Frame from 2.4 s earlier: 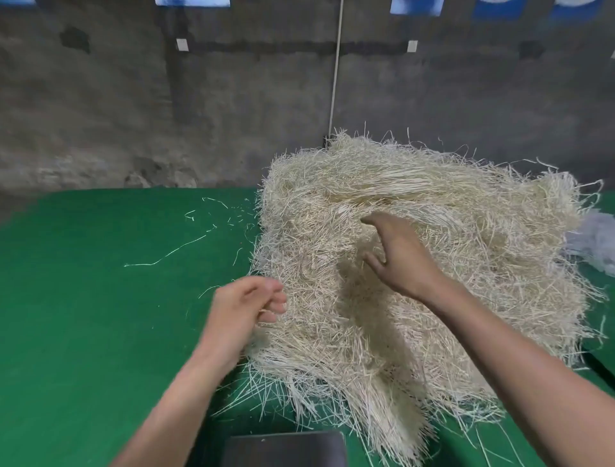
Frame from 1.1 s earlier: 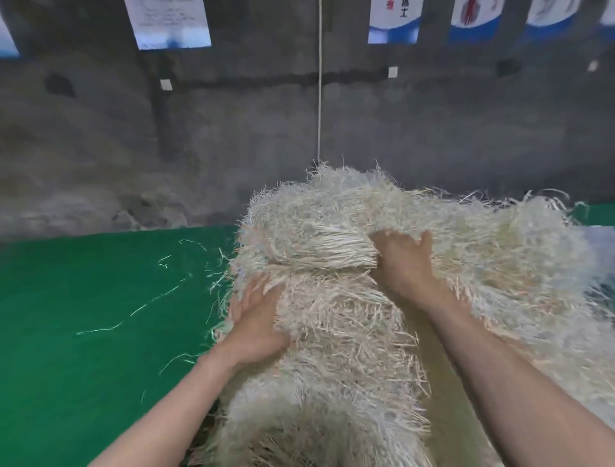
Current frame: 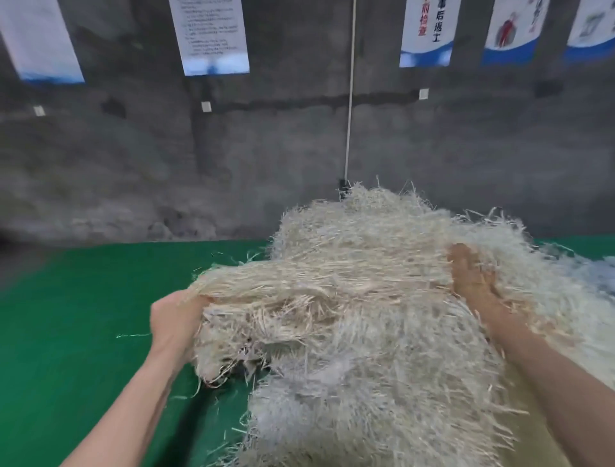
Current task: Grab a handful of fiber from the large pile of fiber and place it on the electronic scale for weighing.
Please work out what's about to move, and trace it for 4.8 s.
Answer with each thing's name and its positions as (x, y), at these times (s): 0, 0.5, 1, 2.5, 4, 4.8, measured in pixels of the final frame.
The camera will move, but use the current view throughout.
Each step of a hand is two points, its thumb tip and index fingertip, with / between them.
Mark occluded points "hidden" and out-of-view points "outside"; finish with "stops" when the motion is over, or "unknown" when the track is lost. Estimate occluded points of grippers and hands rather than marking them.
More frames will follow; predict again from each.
bundle of pale straw fiber: hidden (342, 309) (294, 266) (236, 292) (215, 253) (157, 295)

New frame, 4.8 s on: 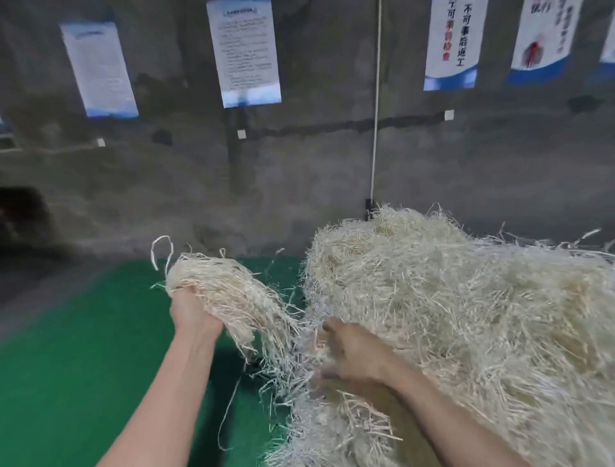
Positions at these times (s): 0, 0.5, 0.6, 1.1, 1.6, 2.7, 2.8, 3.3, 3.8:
bundle of pale straw fiber: (229, 297) (277, 274) (275, 277) (269, 305) (232, 273) outside outside outside outside
left hand: (200, 274)/(210, 260) (263, 301)/(260, 272) (286, 319)/(268, 288) (236, 286)/(289, 295) (237, 277)/(216, 267) outside outside outside outside
right hand: (314, 368)/(315, 321) (292, 259)/(272, 263) (275, 261)/(287, 262) (292, 313)/(291, 279) (375, 405)/(352, 361) outside outside outside outside

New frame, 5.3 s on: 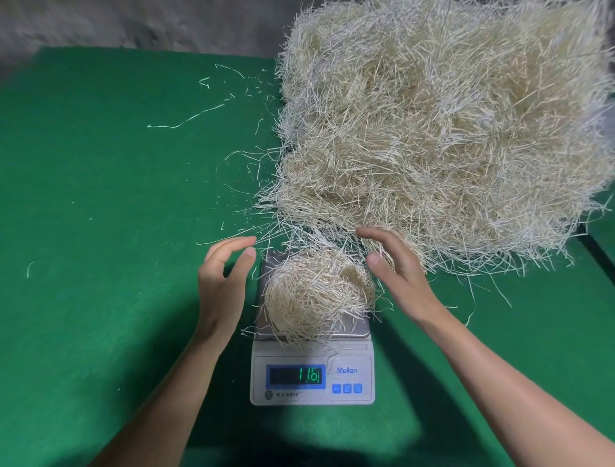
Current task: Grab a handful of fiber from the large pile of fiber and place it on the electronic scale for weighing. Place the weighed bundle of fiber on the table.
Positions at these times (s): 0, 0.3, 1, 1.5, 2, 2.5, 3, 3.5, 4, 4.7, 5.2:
bundle of pale straw fiber: (314, 294) (314, 294) (303, 296) (304, 217) (305, 175) (273, 147) (290, 143) (275, 125) (280, 126) (268, 120) (313, 123)
left hand: (250, 251)/(258, 240) (253, 251)/(260, 239) (263, 254)/(267, 253) (310, 216)/(298, 203) (265, 162)/(298, 176) (267, 161)/(245, 144) (298, 156)/(294, 158) (284, 127)/(285, 132) (279, 142)/(266, 149) (270, 128)/(263, 129) (286, 161)/(300, 152)
right hand: (369, 249)/(355, 228) (366, 250)/(350, 229) (322, 309)/(310, 264) (311, 248)/(330, 165) (330, 178)/(325, 166) (348, 145)/(355, 147) (319, 135)/(313, 118) (303, 137)/(300, 104) (344, 39)/(345, 21) (325, 148)/(288, 84) (367, 17)/outside

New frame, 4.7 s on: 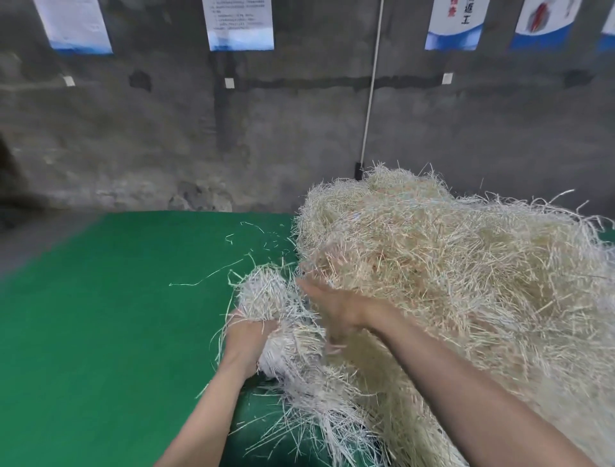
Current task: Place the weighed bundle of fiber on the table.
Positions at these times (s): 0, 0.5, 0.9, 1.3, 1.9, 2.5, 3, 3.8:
bundle of pale straw fiber: (274, 318) (318, 330) (304, 326) (275, 329) (263, 208) (253, 215) (283, 244) (275, 258)
left hand: (276, 320)/(270, 320) (291, 355)/(307, 348) (288, 348)/(290, 345) (287, 353)/(285, 350) (281, 227)/(283, 231) (265, 219)/(258, 213) (288, 280)/(276, 265) (278, 257)/(258, 256)
right hand: (334, 340)/(296, 277) (365, 228)/(349, 209) (384, 209)/(373, 183) (391, 183)/(382, 165) (333, 311)/(331, 304) (343, 325)/(327, 309) (274, 229)/(296, 241) (274, 280)/(288, 237)

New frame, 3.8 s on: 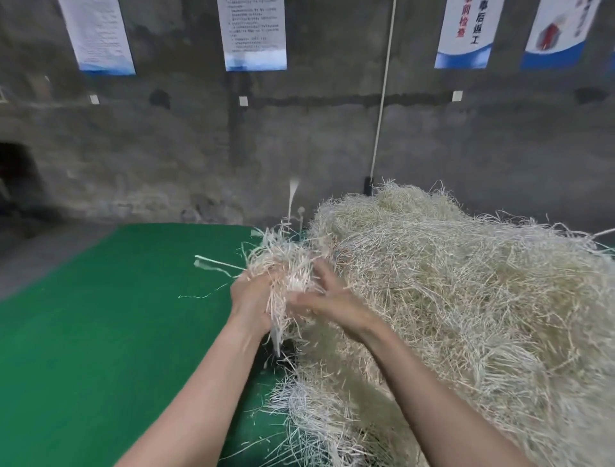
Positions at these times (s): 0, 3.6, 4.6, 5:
bundle of pale straw fiber: (283, 274) (318, 347) (317, 387) (304, 375)
left hand: (287, 274)/(267, 271) (258, 285)/(285, 298) (301, 322)/(304, 337) (286, 355)/(299, 357)
right hand: (282, 298)/(297, 254) (328, 326)/(334, 308) (320, 337)/(317, 331) (302, 377)/(303, 384)

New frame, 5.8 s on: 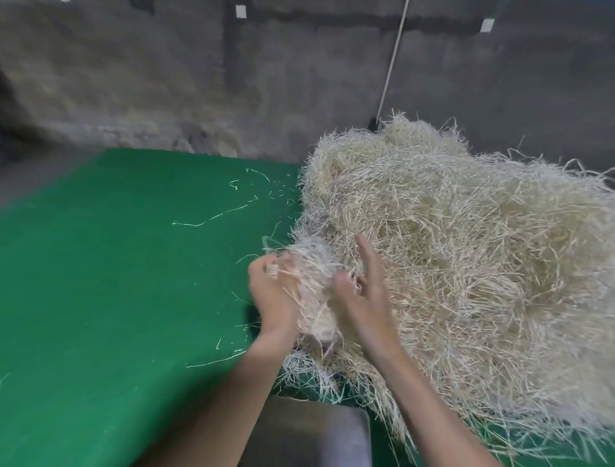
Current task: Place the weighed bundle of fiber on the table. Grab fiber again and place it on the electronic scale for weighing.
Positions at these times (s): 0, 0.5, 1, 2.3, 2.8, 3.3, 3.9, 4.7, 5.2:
bundle of pale straw fiber: (309, 287) (324, 275) (324, 295) hidden (60, 272) hidden hidden hidden hidden
loose handful of pale straw fiber: hidden hidden hidden hidden hidden hidden (405, 149) (343, 118) (346, 107)
left hand: (282, 264)/(287, 256) (305, 279)/(297, 272) (310, 275)/(319, 275) unknown
right hand: (326, 270)/(343, 231) (354, 249)/(337, 261) (344, 259)/(349, 247) unknown

